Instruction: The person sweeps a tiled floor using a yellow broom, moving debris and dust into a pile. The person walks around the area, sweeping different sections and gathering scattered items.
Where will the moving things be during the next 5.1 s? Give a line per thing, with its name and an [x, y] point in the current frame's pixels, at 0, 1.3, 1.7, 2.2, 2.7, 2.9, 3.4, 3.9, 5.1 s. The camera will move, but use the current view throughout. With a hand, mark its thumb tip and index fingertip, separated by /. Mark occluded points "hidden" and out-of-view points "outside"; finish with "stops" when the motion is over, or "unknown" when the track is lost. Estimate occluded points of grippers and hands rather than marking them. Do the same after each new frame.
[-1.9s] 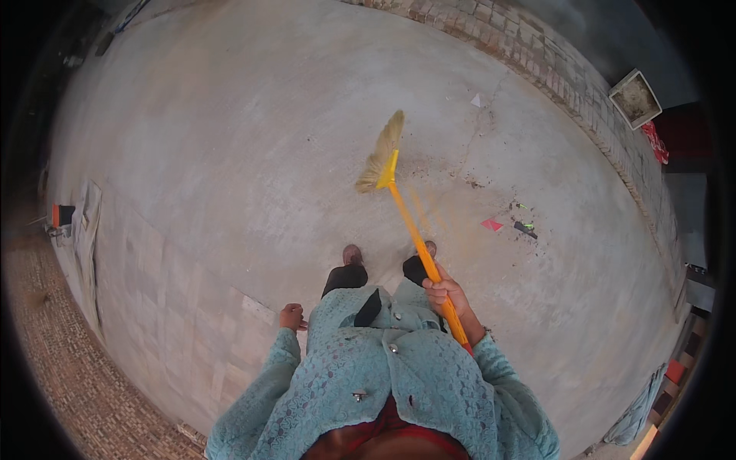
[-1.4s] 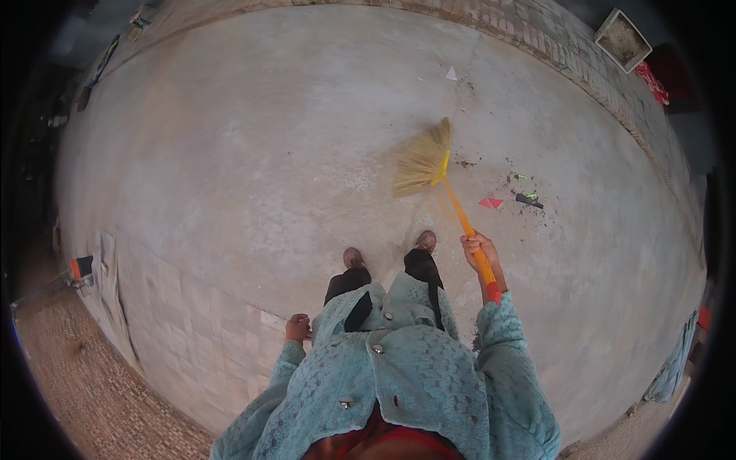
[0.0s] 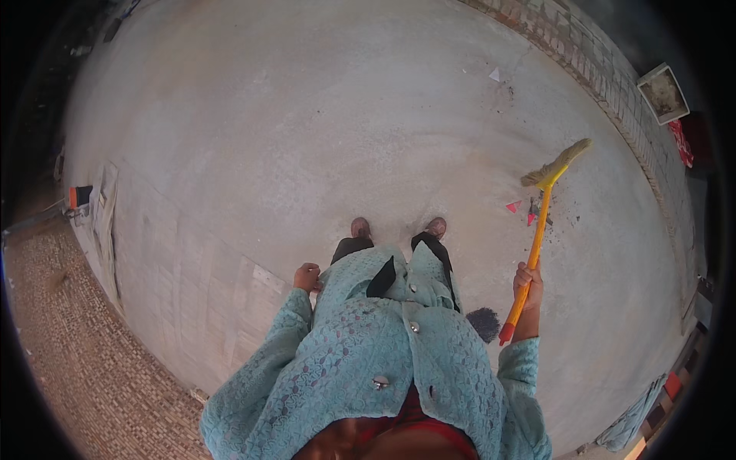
yellow broom: [543, 219] [557, 235] [553, 189] [473, 121] [572, 129] [546, 86] [543, 103] [596, 129] [608, 125]
white paper scrap: [495, 75] [495, 75] [495, 75] [495, 75] [495, 75] [502, 75] [519, 76] [593, 116] [593, 116]
pile of red and green wrappers: [526, 212] [549, 218] [543, 215] stops
left hand: [317, 270]/[318, 267] [328, 241]/[328, 238] [334, 247]/[333, 243] [342, 203]/[343, 202] [350, 152]/[352, 152] [361, 149]/[362, 149] [374, 138]/[373, 139] [396, 130]/[394, 131] [409, 125]/[405, 126]
right hand: [528, 269]/[535, 252] [549, 259]/[551, 254] [545, 254]/[549, 231] [494, 161]/[493, 158] [566, 169]/[569, 160] [560, 158]/[558, 140] [556, 137]/[553, 135] [592, 169]/[591, 160] [604, 155]/[604, 151]

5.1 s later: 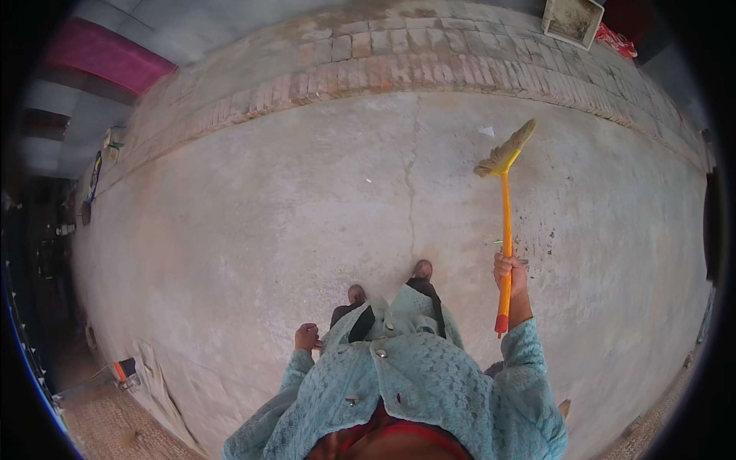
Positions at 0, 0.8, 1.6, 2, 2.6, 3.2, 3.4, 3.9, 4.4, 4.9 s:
yellow broom: [507, 209] [330, 183] [414, 110] [325, 127] [477, 112] [357, 151] [378, 148] [533, 136] [498, 119] [556, 116]
left hand: [316, 328]/[317, 326] [306, 295]/[307, 292] [314, 251]/[316, 252] [301, 253]/[302, 253] [318, 224]/[318, 225] [301, 237]/[302, 237] [301, 234]/[302, 234] [325, 183]/[325, 184] [351, 146]/[349, 148] [361, 150]/[360, 152]
right hand: [507, 258]/[506, 251] [356, 196]/[353, 195] [460, 160]/[448, 150] [347, 143]/[341, 142] [494, 139]/[488, 132] [386, 170]/[378, 167] [401, 164]/[396, 164] [536, 159]/[535, 157] [518, 152]/[511, 148] [559, 135]/[558, 137]

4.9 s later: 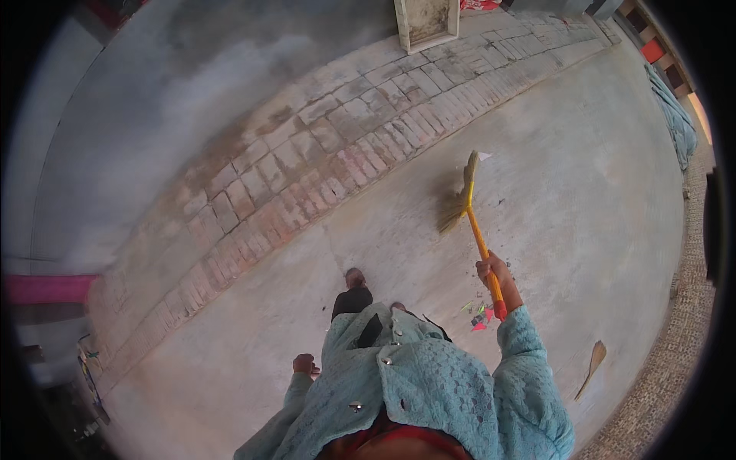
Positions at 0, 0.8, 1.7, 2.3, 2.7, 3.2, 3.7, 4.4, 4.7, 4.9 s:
yellow broom: [475, 228] [453, 205] [471, 174] [520, 165] [482, 187] [541, 207] [479, 308] [543, 201] [560, 237] [544, 276]
left hand: [315, 358]/[314, 358] [302, 306]/[301, 305] [355, 198]/[354, 202] [367, 141]/[365, 144] [380, 141]/[380, 144] [379, 135]/[379, 137] [406, 131]/[405, 134] [378, 121]/[376, 123] [384, 132]/[382, 135] [397, 137]/[396, 139]
right hand: [485, 259]/[483, 251] [478, 222]/[472, 223] [499, 200]/[493, 197] [520, 197]/[523, 193] [495, 219]/[489, 219] [521, 241]/[526, 243] [466, 308]/[465, 311] [534, 212]/[532, 214] [539, 252]/[544, 252] [518, 285]/[523, 288]

